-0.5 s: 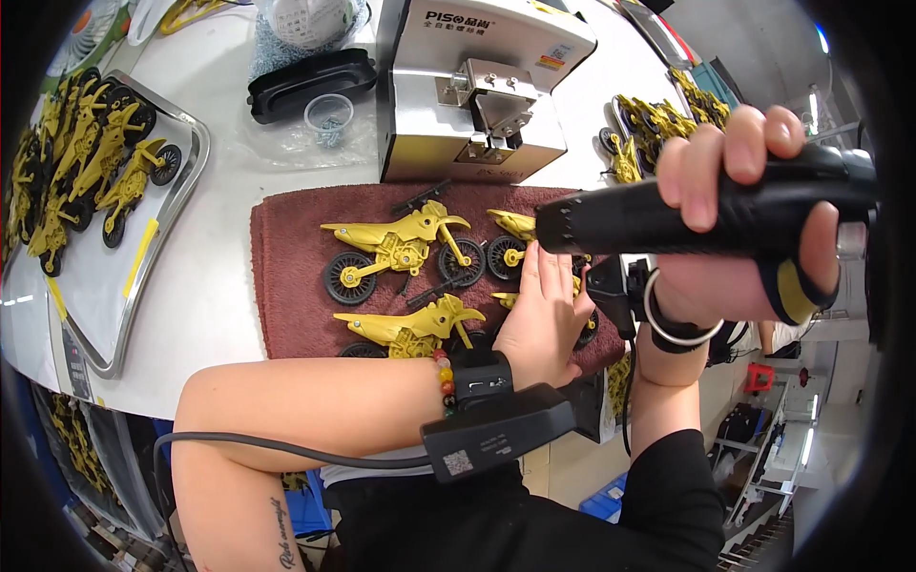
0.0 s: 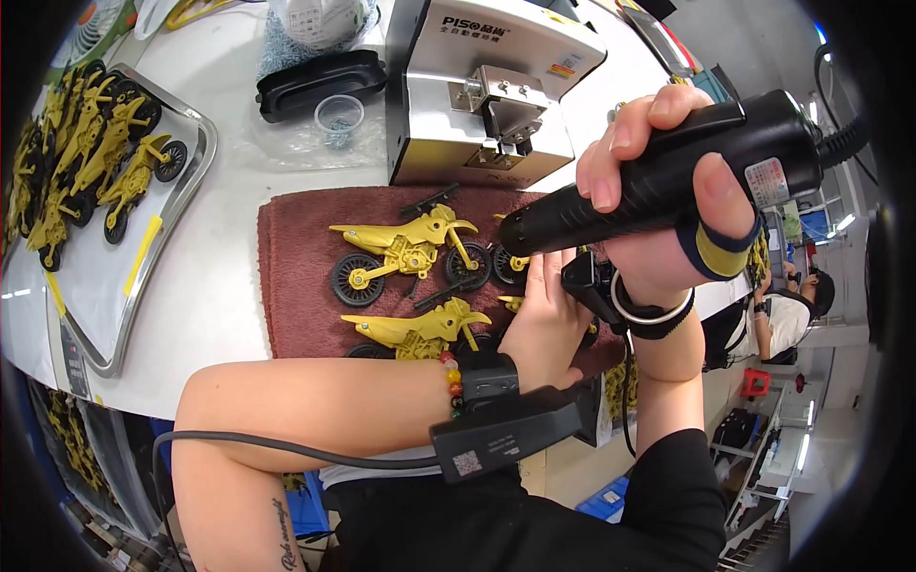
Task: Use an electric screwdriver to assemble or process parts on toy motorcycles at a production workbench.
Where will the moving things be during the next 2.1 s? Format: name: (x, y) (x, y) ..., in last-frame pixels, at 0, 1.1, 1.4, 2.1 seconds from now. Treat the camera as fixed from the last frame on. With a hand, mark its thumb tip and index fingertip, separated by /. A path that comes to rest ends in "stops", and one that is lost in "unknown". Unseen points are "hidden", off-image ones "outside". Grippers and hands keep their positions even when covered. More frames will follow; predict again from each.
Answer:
black electric screwdriver: (667, 177) (804, 268) (795, 267) (791, 290)
left hand: (567, 367)/(573, 272) (611, 309)/(620, 201) (599, 242)/(601, 214) (624, 240)/(635, 227)

